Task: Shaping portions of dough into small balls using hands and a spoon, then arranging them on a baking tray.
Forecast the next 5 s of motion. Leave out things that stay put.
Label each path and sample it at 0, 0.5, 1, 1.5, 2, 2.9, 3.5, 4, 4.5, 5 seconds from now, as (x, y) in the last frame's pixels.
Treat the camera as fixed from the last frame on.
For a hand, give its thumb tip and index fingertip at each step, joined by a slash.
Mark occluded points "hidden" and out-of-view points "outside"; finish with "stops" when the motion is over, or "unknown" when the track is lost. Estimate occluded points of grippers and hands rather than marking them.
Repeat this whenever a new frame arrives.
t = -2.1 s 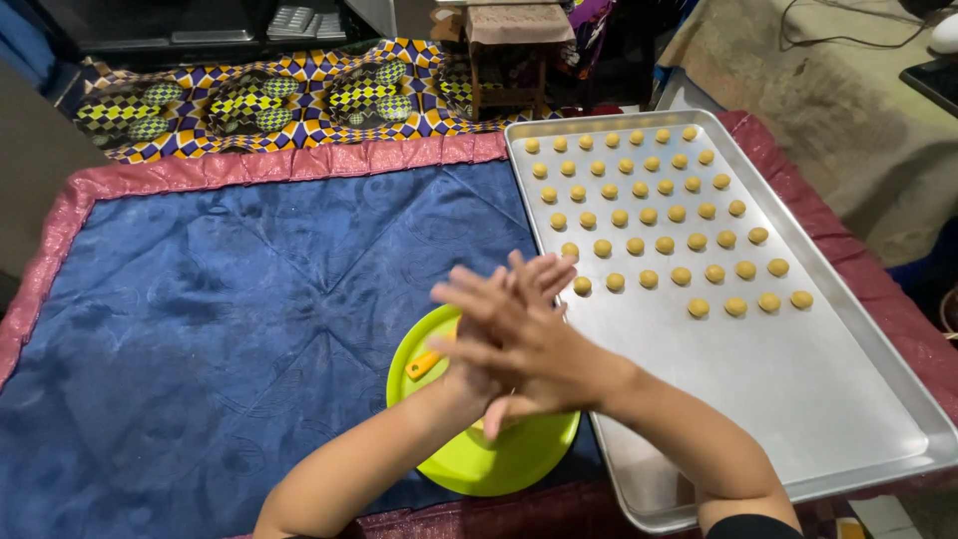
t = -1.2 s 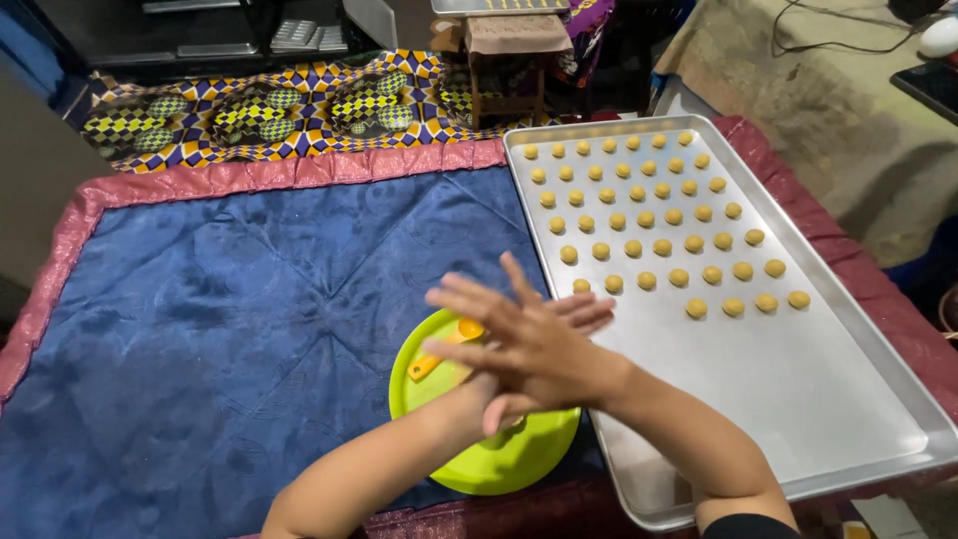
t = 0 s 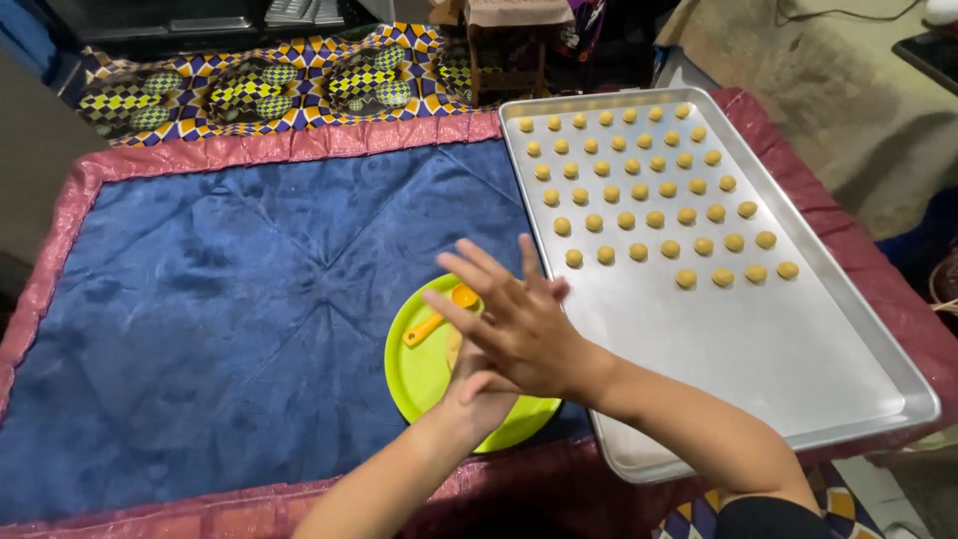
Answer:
small yellow dough ball: hidden (478, 373) (501, 312) (530, 236) (518, 246) hidden hidden hidden hidden hidden
left hand: (466, 284)/(503, 269) (458, 319)/(493, 306) (493, 283)/(528, 272) (527, 234)/(547, 200) (532, 254)/(544, 203) (526, 252)/(534, 205) (526, 256)/(546, 205) (524, 254)/(540, 210) stops
right hand: (460, 387)/(425, 305) (498, 397)/(484, 361) (500, 338)/(494, 309) (505, 250)/(507, 210) (513, 255)/(509, 224) (502, 266)/(501, 222) (512, 256)/(502, 233) (508, 256)/(494, 234) (511, 255)/(499, 230) (510, 254)/(500, 226)

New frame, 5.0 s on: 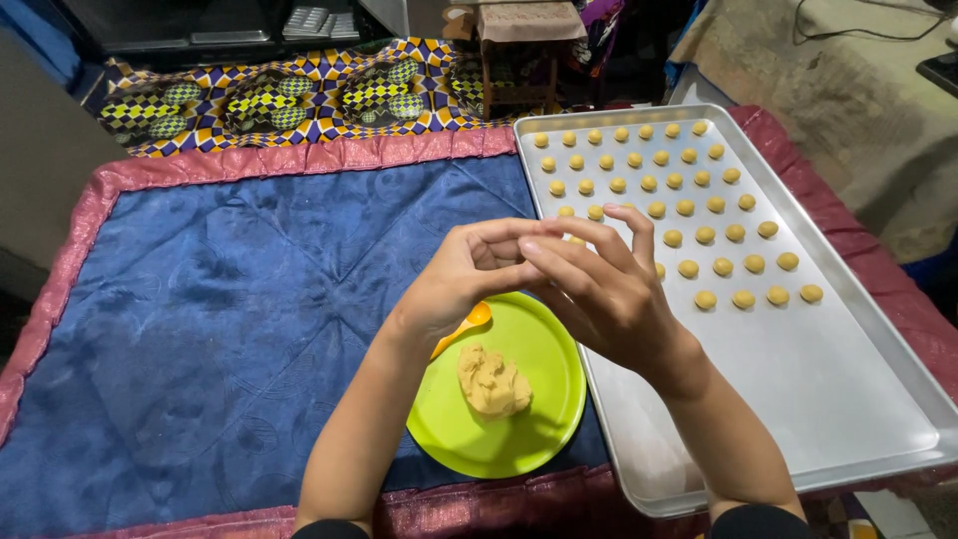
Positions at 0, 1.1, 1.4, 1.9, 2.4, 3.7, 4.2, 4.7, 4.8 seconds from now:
small yellow dough ball: hidden hidden (619, 226) (683, 274) (674, 281) (666, 294) stops
left hand: (542, 270)/(555, 227) (534, 272)/(553, 220) (497, 254)/(527, 213) (473, 398)/(481, 360) (444, 381)/(451, 350) (463, 346)/(465, 320) (442, 337)/(442, 318) (442, 345)/(432, 335) (442, 343)/(430, 329)
right hand: (526, 272)/(517, 245) (524, 274)/(523, 254) (598, 240)/(600, 207) (678, 291)/(670, 263) (676, 294)/(665, 278) (703, 287)/(701, 274) (695, 327)/(690, 295) (618, 397)/(606, 365) (612, 394)/(599, 364)

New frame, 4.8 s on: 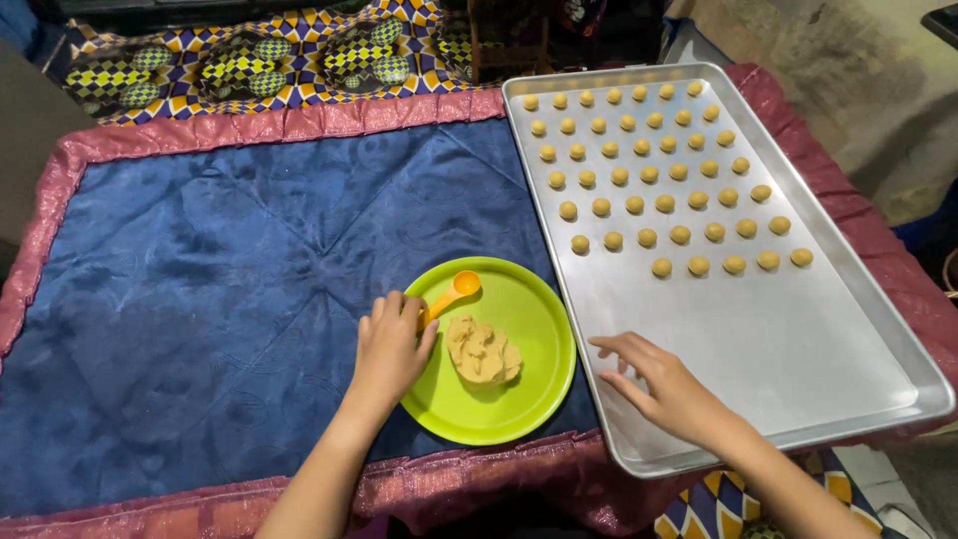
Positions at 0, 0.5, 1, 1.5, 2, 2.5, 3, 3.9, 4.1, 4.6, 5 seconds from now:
orange measuring spoon: (448, 299) (440, 302) (425, 285) (428, 283) (426, 283) (425, 284) (415, 288) (416, 288) stops
small pinched piece of dough: hidden hidden hidden hidden hidden hidden hidden (515, 228) (498, 271) hidden hidden
left hand: (433, 325)/(421, 310) (431, 316)/(418, 315) (421, 301)/(420, 299) stops
right hand: (604, 372)/(591, 343) (479, 339)/(462, 325) (452, 339)/(447, 337) (469, 343)/(455, 335) (464, 345)/(449, 338) (471, 343)/(464, 337) (467, 308)/(452, 308) (529, 245)/(495, 199) (500, 287)/(469, 237) (468, 352)/(454, 344) (456, 350)/(454, 351)

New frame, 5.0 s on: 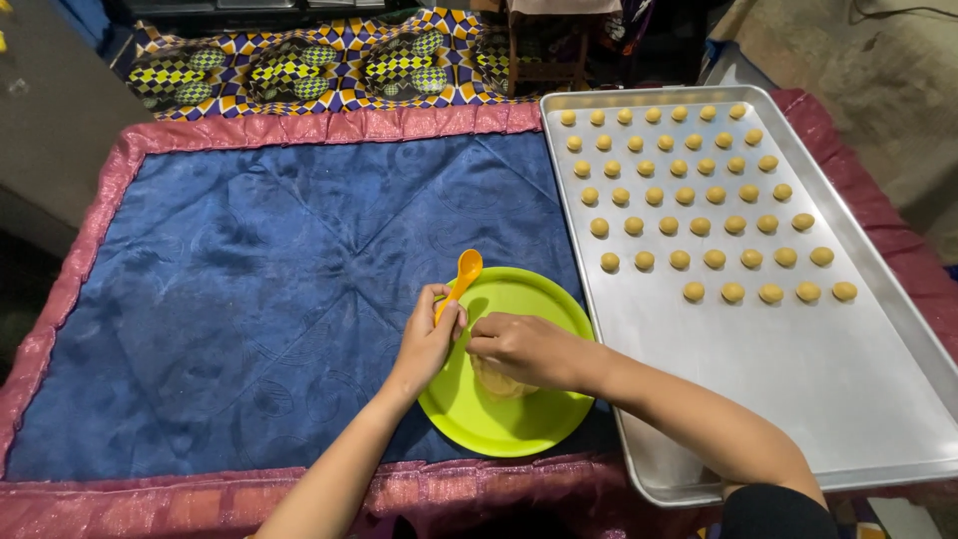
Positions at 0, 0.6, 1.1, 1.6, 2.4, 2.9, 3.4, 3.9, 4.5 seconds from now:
small pinched piece of dough: hidden hidden (513, 314) (537, 272) (547, 252) (541, 262) (516, 301) hidden hidden
right hand: (484, 351)/(482, 352) (519, 343)/(487, 352) (519, 308)/(501, 306) (528, 286)/(524, 271) (548, 270)/(526, 238) (537, 275)/(519, 244) (512, 313)/(512, 305) (523, 291)/(509, 280) (529, 288)/(517, 287)

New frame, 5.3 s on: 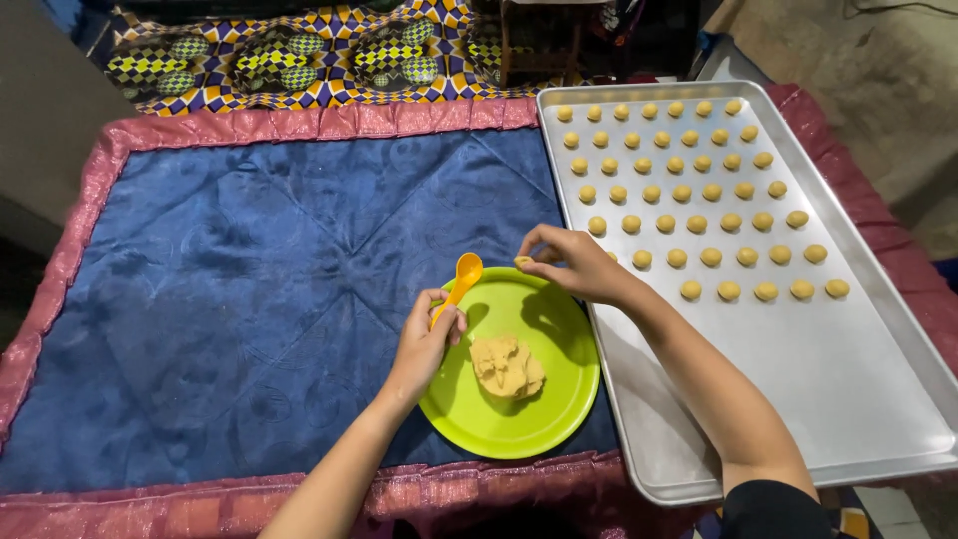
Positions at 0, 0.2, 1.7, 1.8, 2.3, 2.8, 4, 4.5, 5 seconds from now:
orange measuring spoon: (458, 292) (465, 295) (480, 321) (482, 319) (483, 320) (484, 320) (449, 291) (455, 292) (456, 295)
small pinched piece of dough: (524, 262) (519, 265) (500, 301) (501, 299) (502, 301) (502, 302) (462, 268) stops
left hand: (449, 307)/(455, 299) (454, 308)/(459, 303) (475, 330)/(481, 327) (474, 328)/(480, 327) (477, 329)/(483, 328) (478, 329)/(485, 328) (441, 302)/(453, 302) stops
right hand: (525, 269)/(521, 255) (523, 268)/(513, 260) (503, 292)/(485, 293) (504, 290)/(485, 291) (503, 287)/(486, 299) (501, 289)/(487, 299) (519, 343)/(511, 341) (518, 338)/(509, 340) (522, 335)/(512, 340)

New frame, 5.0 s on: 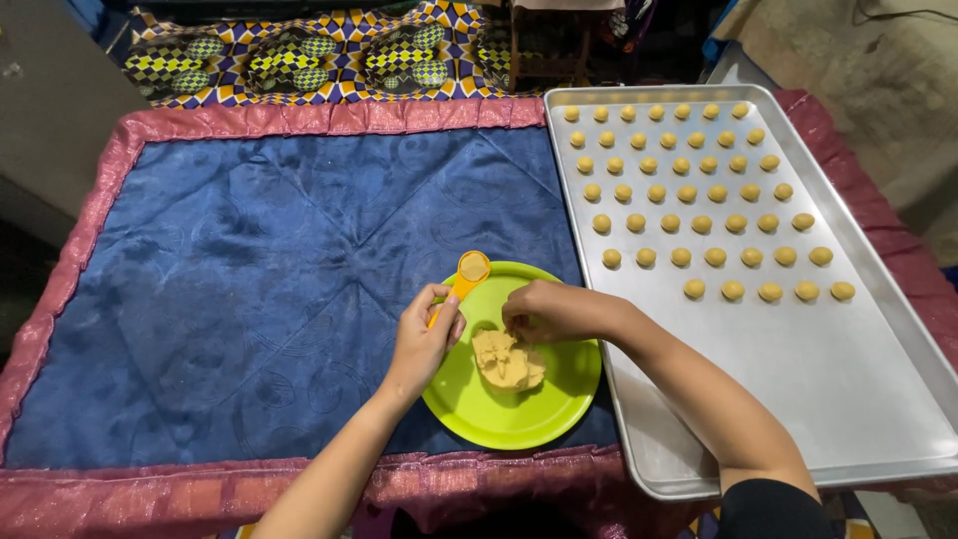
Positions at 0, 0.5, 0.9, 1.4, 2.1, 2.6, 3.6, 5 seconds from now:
orange measuring spoon: (461, 289) (461, 288) (469, 295) (472, 298) (487, 312) (449, 303) (457, 304) (456, 290)
small pinched piece of dough: (473, 266) (474, 267) (482, 274) (487, 279) (507, 292) (465, 287) (474, 287) (469, 273)
left hand: (452, 299)/(464, 298) (453, 299)/(464, 298) (459, 304)/(469, 303) (462, 310)/(471, 309) (478, 321)/(486, 319) (442, 308)/(442, 317) (450, 311)/(451, 320) (447, 296)/(457, 312)
right hand: (525, 330)/(515, 334) (526, 320)/(522, 312) (516, 272)/(509, 267) (523, 267)/(512, 261) (508, 291)/(496, 283) (545, 307)/(531, 303) (517, 327)/(511, 328) (488, 308)/(473, 257)

